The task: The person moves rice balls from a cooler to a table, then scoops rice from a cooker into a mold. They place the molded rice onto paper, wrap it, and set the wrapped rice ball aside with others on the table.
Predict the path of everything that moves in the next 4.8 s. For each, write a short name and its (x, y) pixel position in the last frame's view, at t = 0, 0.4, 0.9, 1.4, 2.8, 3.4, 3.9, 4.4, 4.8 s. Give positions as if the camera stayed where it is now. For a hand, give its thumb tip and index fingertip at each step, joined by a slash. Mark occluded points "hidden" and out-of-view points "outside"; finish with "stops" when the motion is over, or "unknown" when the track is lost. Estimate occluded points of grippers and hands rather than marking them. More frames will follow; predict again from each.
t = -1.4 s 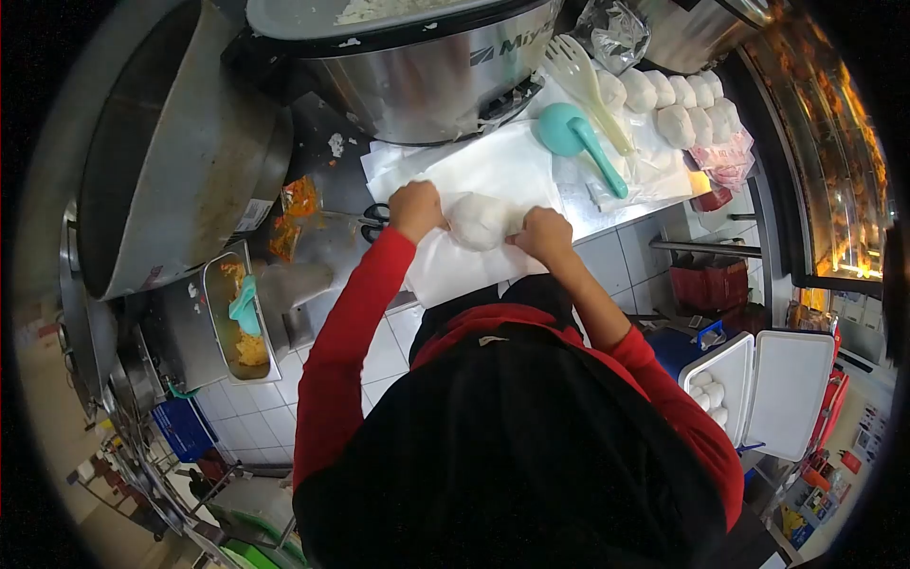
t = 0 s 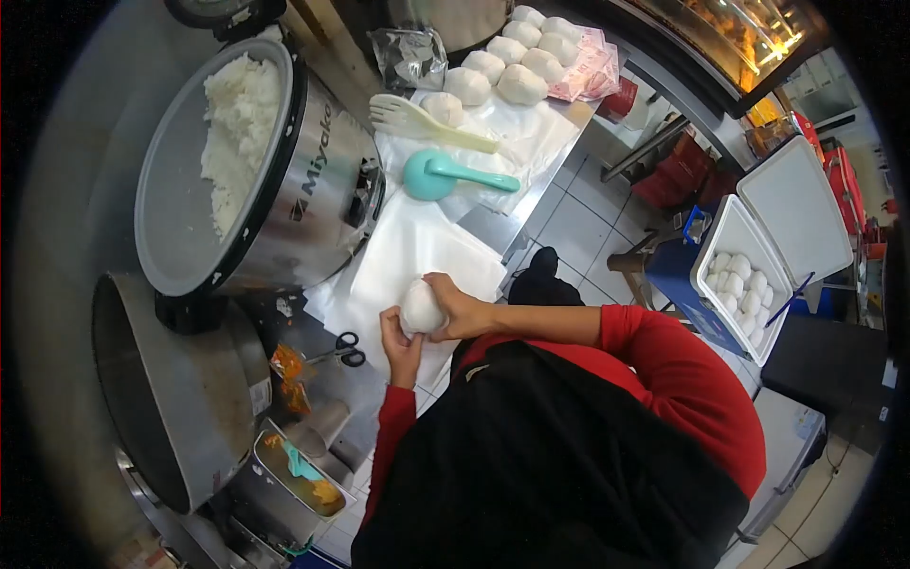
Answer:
paper-wrapped rice ball: (421, 307) (475, 262) (508, 168) (503, 110) hidden hidden (502, 110) stops
teal rice mold scoop: (434, 174) (434, 174) (434, 174) (434, 174) (224, 199) (245, 218) (250, 207) (251, 215) (229, 159)
molded white rice portion: hidden hidden hidden hidden hidden hidden (231, 234) (235, 237) (205, 197)
left hand: (424, 330)/(401, 308) (479, 294)/(475, 300) (467, 227)/(432, 204) (453, 254)/(423, 238) (288, 277)/(246, 292) (293, 275)/(260, 285) (285, 277)/(253, 287) (273, 275)/(241, 282) (270, 292)/(230, 319)
right hand: (430, 329)/(424, 276) (500, 293)/(451, 271) (505, 181)/(507, 144) (504, 120)/(510, 90) (202, 185)/(211, 179) (217, 213)/(234, 192) (199, 202)/(228, 180) (213, 208)/(238, 189) (204, 156)/(231, 146)

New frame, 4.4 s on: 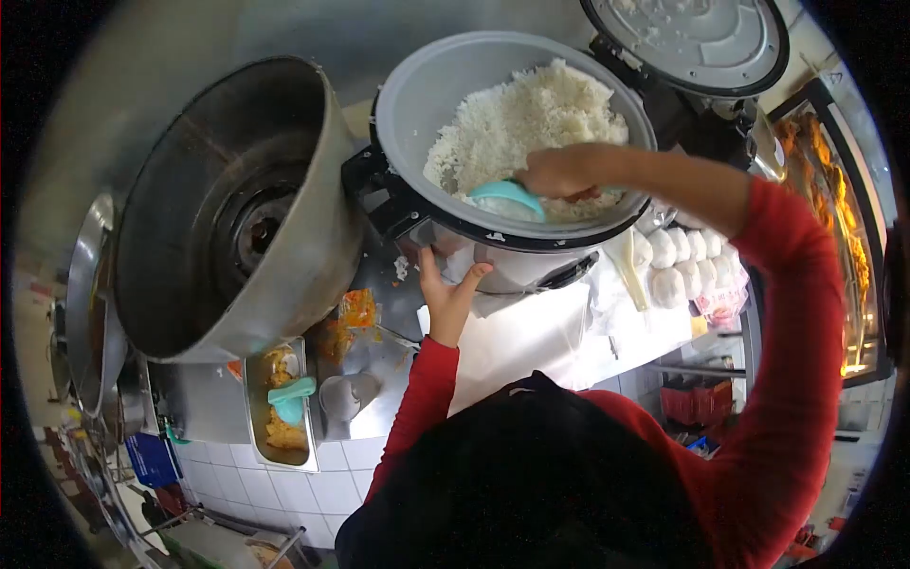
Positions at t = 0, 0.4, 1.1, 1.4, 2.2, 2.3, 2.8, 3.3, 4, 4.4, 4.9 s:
teal rice mold scoop: (506, 199) (545, 146) (554, 313) (513, 331) (600, 286) stops
molded white rice portion: (503, 209) (549, 181) (564, 332) (555, 343) (527, 374) stops
white wrapping paper sheet: (512, 339) (512, 339) (512, 339) (512, 339) (511, 355) (515, 360) (512, 355) (513, 351) (508, 352) stops
left hand: (488, 264)/(440, 232) (497, 284)/(423, 258) (537, 390)/(519, 360) (533, 403)/(491, 383) (502, 412)/(499, 410) (502, 407)/(499, 405) (502, 402)/(497, 401) (493, 402)/(489, 394) (475, 395)/(470, 388) (473, 402)/(468, 397) (521, 409)/(541, 388)
right hand: (526, 175)/(566, 195) (581, 146)/(614, 177) (583, 323)/(584, 354) (556, 351)/(563, 343) (601, 349)/(613, 325) (580, 388)/(576, 367) (566, 380)/(566, 376) (560, 369)/(561, 365) (568, 357)/(566, 354) (574, 373)/(572, 369) (542, 327)/(535, 314)

